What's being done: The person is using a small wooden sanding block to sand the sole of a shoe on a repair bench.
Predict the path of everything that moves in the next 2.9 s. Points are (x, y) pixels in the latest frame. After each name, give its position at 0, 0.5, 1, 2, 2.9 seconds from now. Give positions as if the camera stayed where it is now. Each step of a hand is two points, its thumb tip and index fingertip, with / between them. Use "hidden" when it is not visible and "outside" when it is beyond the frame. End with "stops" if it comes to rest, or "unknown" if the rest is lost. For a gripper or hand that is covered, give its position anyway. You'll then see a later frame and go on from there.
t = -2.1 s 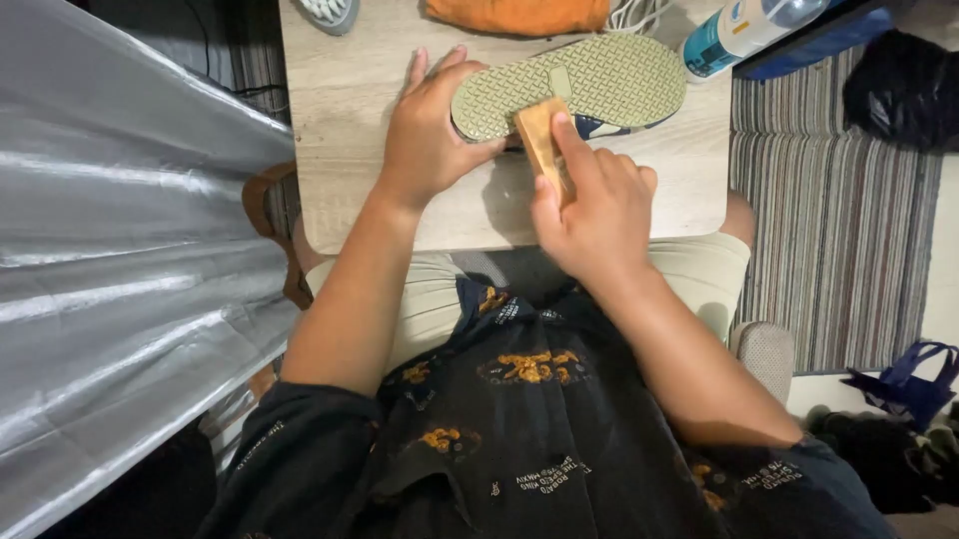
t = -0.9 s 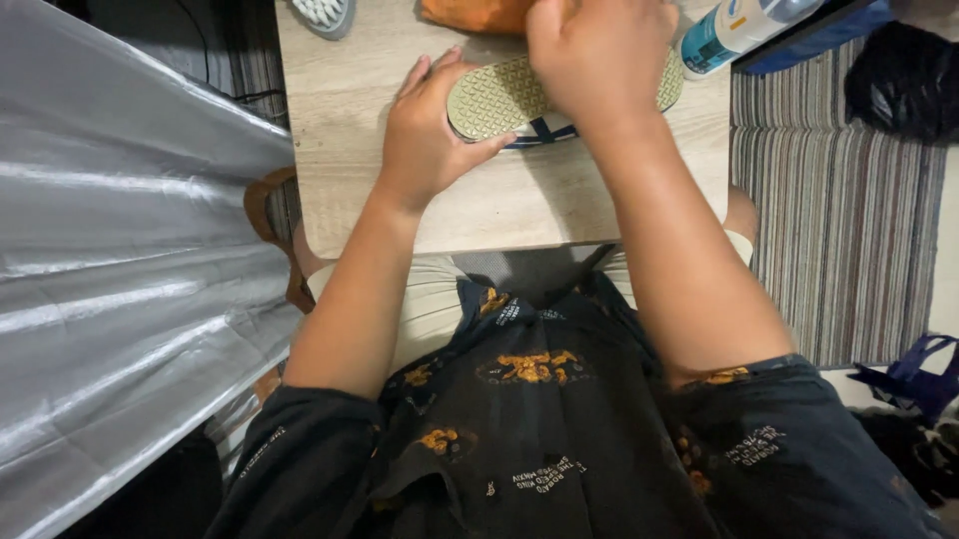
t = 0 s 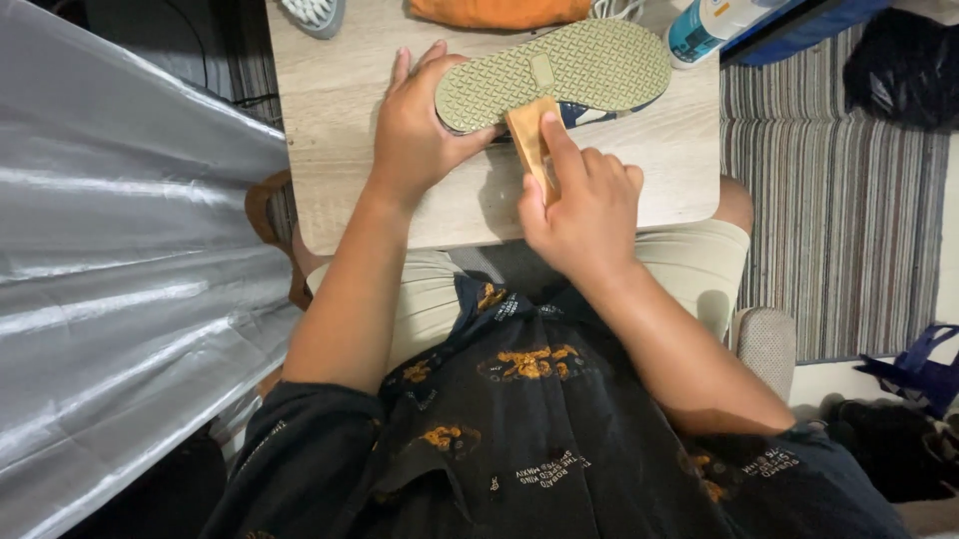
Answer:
wooden block brush: (539, 147) (544, 117) (510, 18) (539, 46) (578, 61)
right hand: (529, 184)/(549, 120) (532, 147)/(554, 89) (506, 38)/(530, 22) (531, 84)/(505, 39) (552, 105)/(551, 27)

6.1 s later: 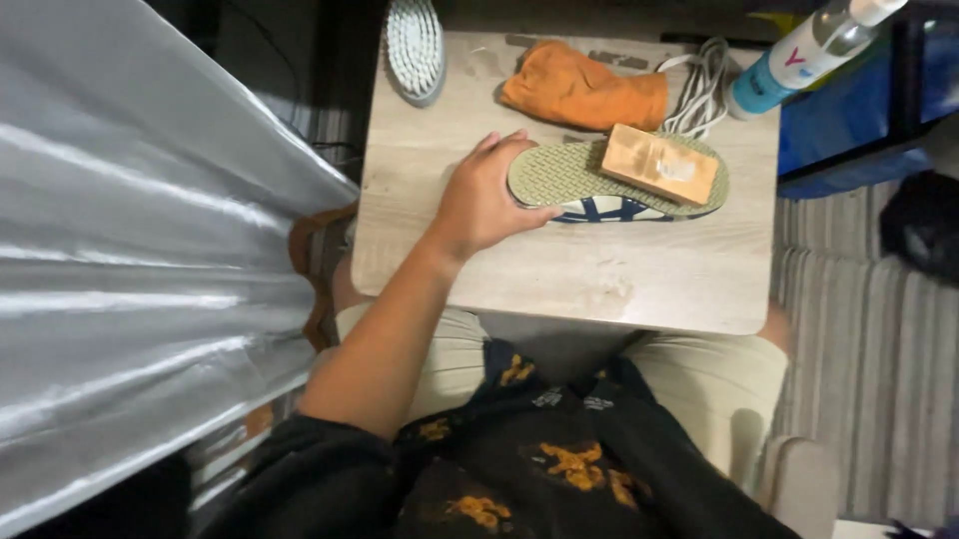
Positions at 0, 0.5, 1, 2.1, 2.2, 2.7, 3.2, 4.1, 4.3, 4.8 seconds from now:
wooden block brush: (659, 166) (659, 166) (659, 166) (546, 165) (514, 166) (556, 159) (592, 159) (653, 146) (617, 155) (518, 174)
left hand: (553, 220)/(533, 149) (552, 216)/(529, 150) (554, 219)/(532, 149) (541, 201)/(530, 153) (541, 198)/(528, 149) (545, 200)/(526, 147) (543, 208)/(533, 153) (564, 227)/(541, 154) (555, 220)/(540, 156) (529, 195)/(539, 162)

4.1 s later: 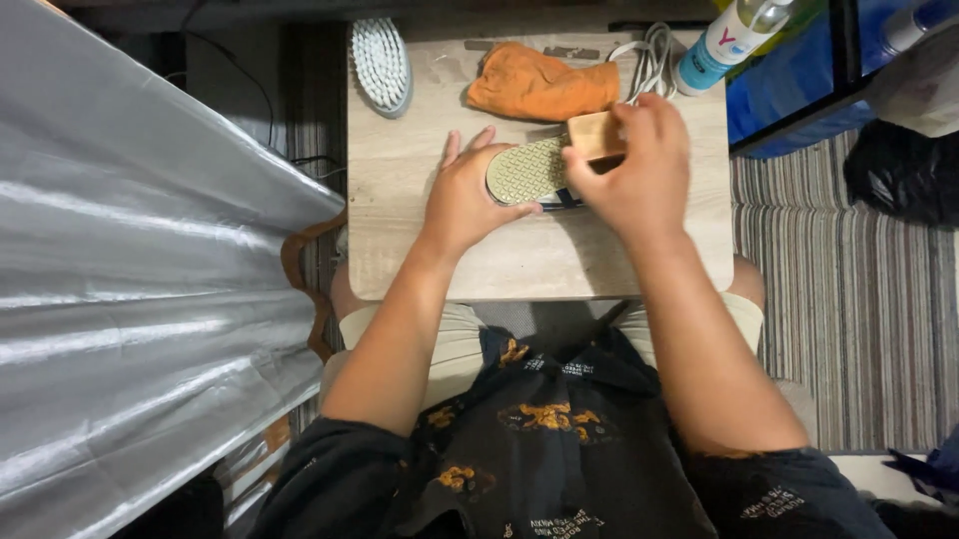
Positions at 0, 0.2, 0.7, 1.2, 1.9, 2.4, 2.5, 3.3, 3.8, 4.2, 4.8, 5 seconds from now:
wooden block brush: (614, 132) (582, 143) (493, 170) (540, 157) (652, 113) (555, 146) (533, 155) (535, 174) (605, 163) (657, 161) (548, 186) (504, 189)
left hand: (542, 215)/(513, 149) (533, 209)/(513, 151) (507, 188)/(513, 156) (522, 192)/(509, 152) (537, 206)/(505, 143) (518, 190)/(506, 146) (511, 184)/(507, 145) (515, 192)/(506, 151) (526, 210)/(504, 152) (533, 212)/(507, 150) (511, 193)/(502, 154) (500, 179)/(499, 153)
right hand: (572, 154)/(618, 112) (539, 162)/(581, 123) (449, 197)/(487, 145) (506, 180)/(528, 138) (607, 130)/(644, 92) (513, 163)/(544, 129) (493, 172)/(522, 136) (489, 199)/(520, 158) (556, 182)/(592, 145) (611, 170)/(655, 138) (497, 203)/(537, 166) (454, 213)/(491, 170)

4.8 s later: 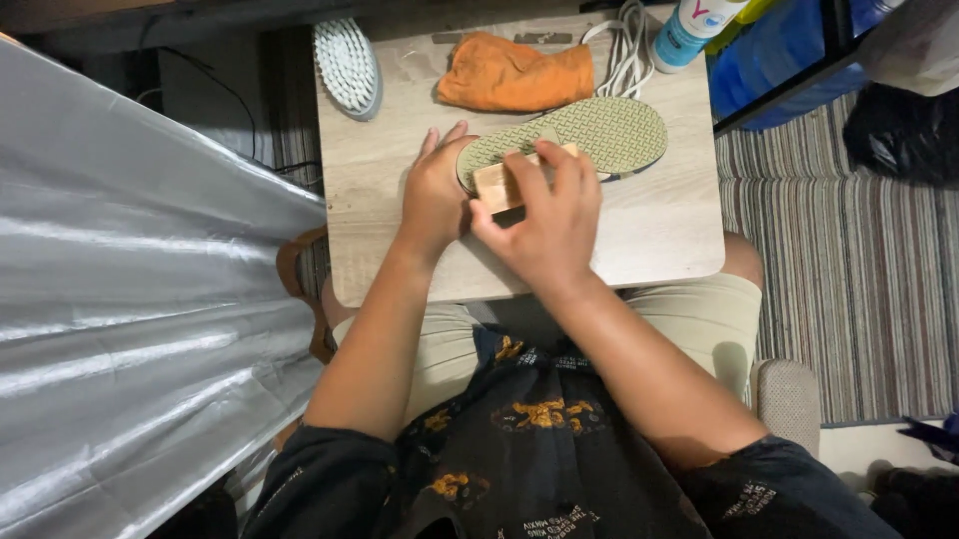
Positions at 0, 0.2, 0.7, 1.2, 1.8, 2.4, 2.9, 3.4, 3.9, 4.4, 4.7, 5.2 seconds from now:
wooden block brush: (524, 178) (480, 184) (503, 182) (583, 151) (557, 138) (447, 163) (503, 144) (618, 110) (564, 112) (464, 150) (471, 150) (559, 130)
left hand: (492, 187)/(479, 147) (478, 174)/(475, 147) (481, 168)/(482, 151) (507, 202)/(478, 147) (510, 199)/(484, 139) (493, 181)/(499, 149) (486, 180)/(483, 137) (517, 199)/(478, 138) (517, 200)/(482, 140) (482, 177)/(484, 142) (481, 182)/(485, 145) (509, 201)/(477, 140)
right hand: (471, 200)/(509, 160) (427, 214)/(461, 167) (457, 207)/(483, 164) (536, 171)/(568, 133) (520, 160)/(550, 116) (409, 197)/(436, 141) (472, 170)/(488, 123) (578, 129)/(606, 95) (528, 136)/(555, 95) (427, 182)/(449, 132) (434, 187)/(453, 141) (527, 154)/(544, 112)

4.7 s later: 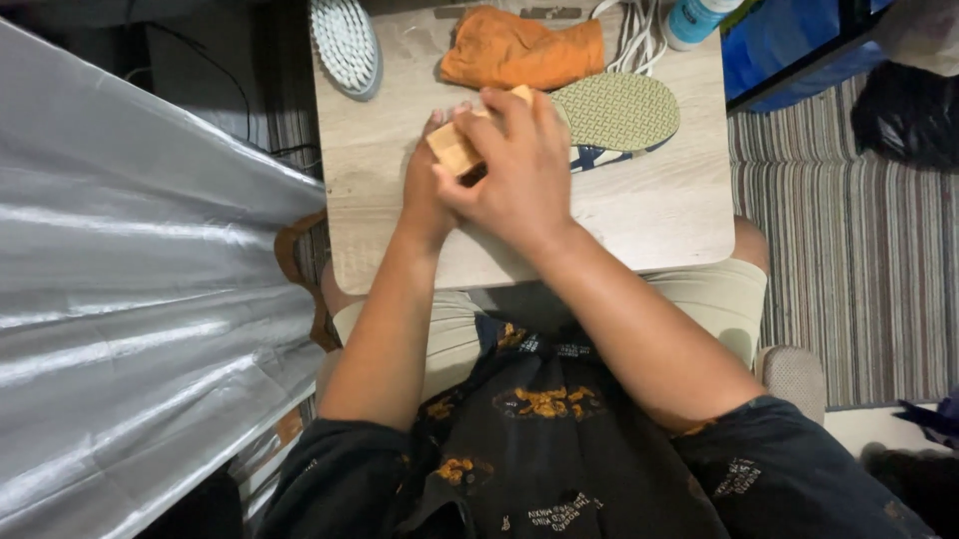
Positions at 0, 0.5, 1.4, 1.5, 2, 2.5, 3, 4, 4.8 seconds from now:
wooden block brush: (479, 132) (571, 111) (634, 129) (610, 137) (509, 161) (535, 142) (668, 117) (614, 135) (573, 127)
left hand: (488, 165)/(493, 127) (517, 186)/(484, 121) (524, 181)/(483, 121) (519, 182)/(482, 121) (494, 168)/(484, 135) (511, 168)/(487, 134) (521, 181)/(491, 123) (536, 204)/(494, 106) (532, 186)/(503, 117)
right hand: (441, 170)/(461, 122) (537, 136)/(557, 91) (594, 142)/(629, 106) (560, 155)/(598, 118) (454, 189)/(489, 143) (487, 173)/(515, 127) (624, 136)/(656, 94) (595, 166)/(619, 109) (562, 155)/(564, 93)

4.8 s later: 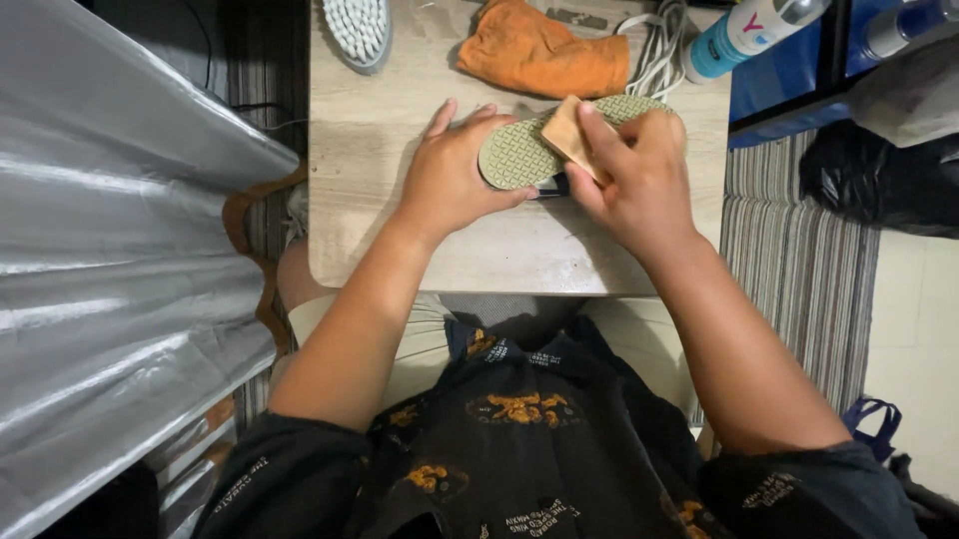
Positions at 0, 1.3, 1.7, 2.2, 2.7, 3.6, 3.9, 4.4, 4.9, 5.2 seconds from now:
wooden block brush: (587, 144) (634, 170) (594, 147) (526, 98) (563, 134) (586, 154) (553, 134) (507, 78) (549, 139) (598, 175)
left hand: (537, 198)/(516, 121) (530, 195)/(507, 123) (529, 195)/(499, 119) (533, 190)/(508, 123) (528, 189)/(496, 121) (525, 190)/(496, 125) (525, 190)/(497, 125) (520, 186)/(497, 127) (530, 192)/(500, 129) (523, 194)/(492, 125)
right hand: (570, 170)/(585, 108) (618, 203)/(617, 144) (583, 171)/(580, 122) (513, 121)/(503, 75) (554, 161)/(547, 114) (574, 186)/(570, 136) (540, 159)/(536, 113) (493, 107)/(487, 51) (537, 171)/(532, 119) (584, 205)/(582, 159)

